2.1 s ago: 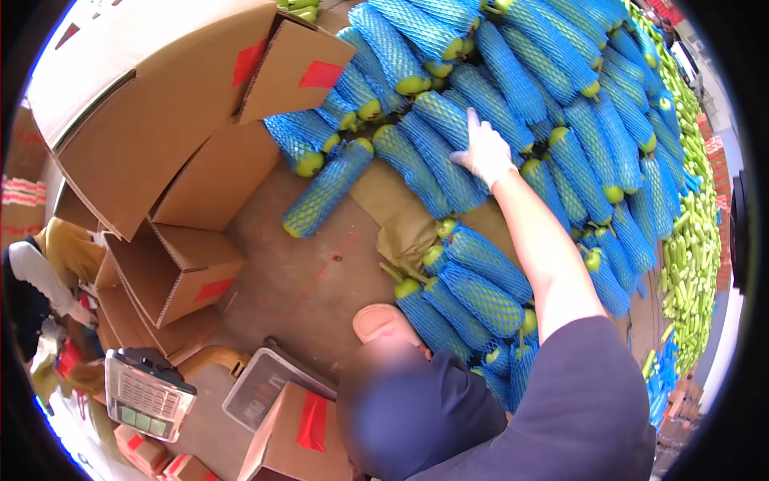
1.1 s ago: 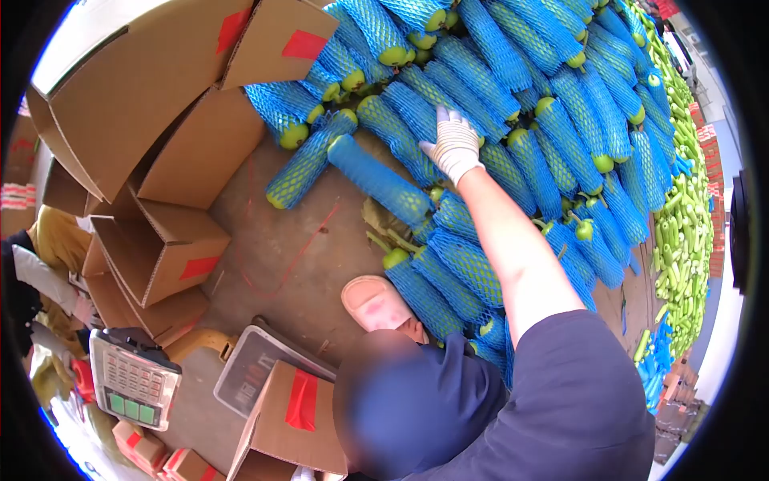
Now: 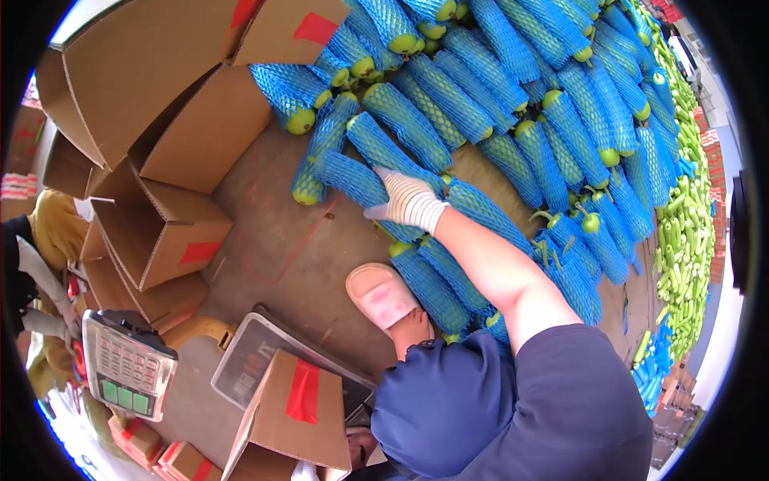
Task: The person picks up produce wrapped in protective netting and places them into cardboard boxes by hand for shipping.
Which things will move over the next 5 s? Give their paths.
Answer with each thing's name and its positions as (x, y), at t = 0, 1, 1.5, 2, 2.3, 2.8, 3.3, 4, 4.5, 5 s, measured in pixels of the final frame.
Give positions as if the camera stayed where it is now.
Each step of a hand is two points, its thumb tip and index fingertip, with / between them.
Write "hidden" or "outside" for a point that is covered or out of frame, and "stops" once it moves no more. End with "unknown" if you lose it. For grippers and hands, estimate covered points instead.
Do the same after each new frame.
cardboard box with red tape: (288, 427) (277, 467) (267, 480) outside (259, 478) (258, 463) (265, 449) (272, 411) (281, 423) (281, 423)
green gourd in blue netting: (406, 126) (353, 371) (270, 479) outside (283, 457) (273, 426) hidden hidden hidden hidden
green gourd in blue netting: (451, 96) (451, 96) (451, 96) (451, 96) (451, 96) (451, 96) (451, 96) (443, 97) (321, 195) outside
left hand: (334, 467)/(308, 460) outside outside outside/(255, 473) (305, 453)/(265, 434) (288, 429)/(246, 412) (273, 419)/(261, 414) (285, 450)/(278, 437) (225, 404)/(248, 323) outside
right hand: (375, 208)/(382, 163) (442, 417)/(385, 322) (287, 463)/(257, 463) outside (357, 465)/(322, 461) (333, 461)/(331, 451) (334, 459)/(331, 450) (447, 123)/(470, 94) (420, 219)/(360, 167) (425, 135)/(445, 119)

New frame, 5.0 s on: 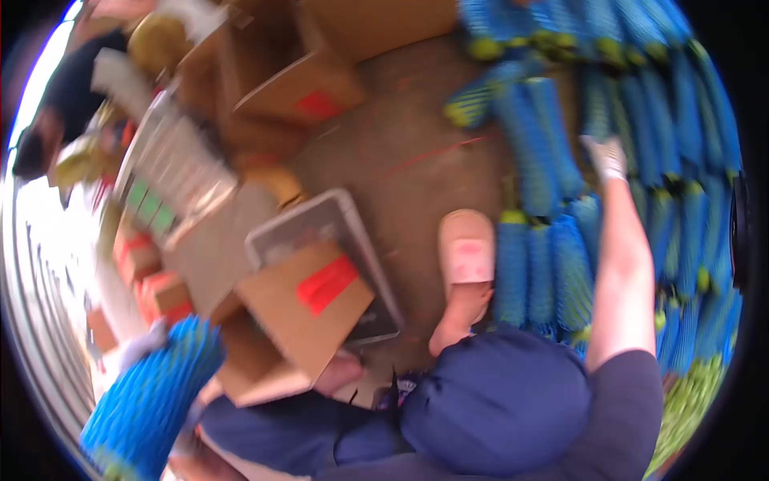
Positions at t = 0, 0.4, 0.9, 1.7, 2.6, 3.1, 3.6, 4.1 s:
cardboard box with red tape: (288, 322) (288, 322) (264, 330) (239, 352) (209, 329) (246, 398) hidden hidden
cardboard box with red tape: (294, 72) (294, 72) (294, 72) (294, 72) (294, 72) (264, 30) (295, 303) (274, 338)
green gourd in blue netting: (154, 399) (240, 400) (221, 461) (221, 461) hidden hidden hidden hidden
green gourd in blue netting: (597, 114) (571, 141) (213, 391) (227, 382) hidden hidden hidden hidden
left hand: (194, 386)/(160, 342) (271, 383)/(254, 341) (266, 419)/(265, 393) (251, 403)/(234, 371) (180, 378)/(176, 369) (204, 378)/(202, 377) (193, 378)/(170, 357) (271, 397)/(269, 386)
right hand: (585, 137)/(606, 136) (636, 241)/(606, 187) (234, 412)/(220, 355) (308, 460)/(292, 446) (280, 395)/(269, 350) (269, 92)/(260, 76) (356, 457)/(356, 450) (408, 364)/(380, 345)

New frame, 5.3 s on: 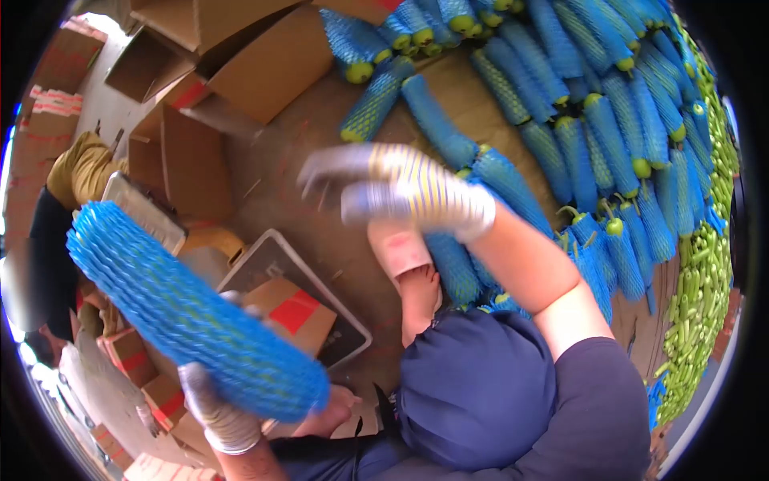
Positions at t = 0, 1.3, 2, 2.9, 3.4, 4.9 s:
cardboard box with red tape: (282, 325) (282, 325) (282, 325) (282, 325) (293, 336) (238, 389)
green gourd in blue netting: (439, 120) (169, 355) (270, 385) hidden hidden (236, 381)
green gourd in blue netting: (198, 313) (192, 435) stops
green gourd in blue netting: (514, 190) hidden (498, 185) (524, 163) (539, 170) hidden
green gourd in blue netting: hidden hidden hidden (509, 187) (512, 192) (319, 196)
left hand: (195, 376)/(203, 299) (188, 458)/(160, 374) (268, 359)/(254, 327) (250, 360)/(251, 345) (238, 376)/(224, 360) (190, 442)/(178, 422)
right hand: (356, 203)/(330, 166) (237, 457)/(150, 370) (499, 192)/(506, 167) (518, 182)/(538, 158) (506, 207)/(520, 163) (368, 218)/(360, 179)

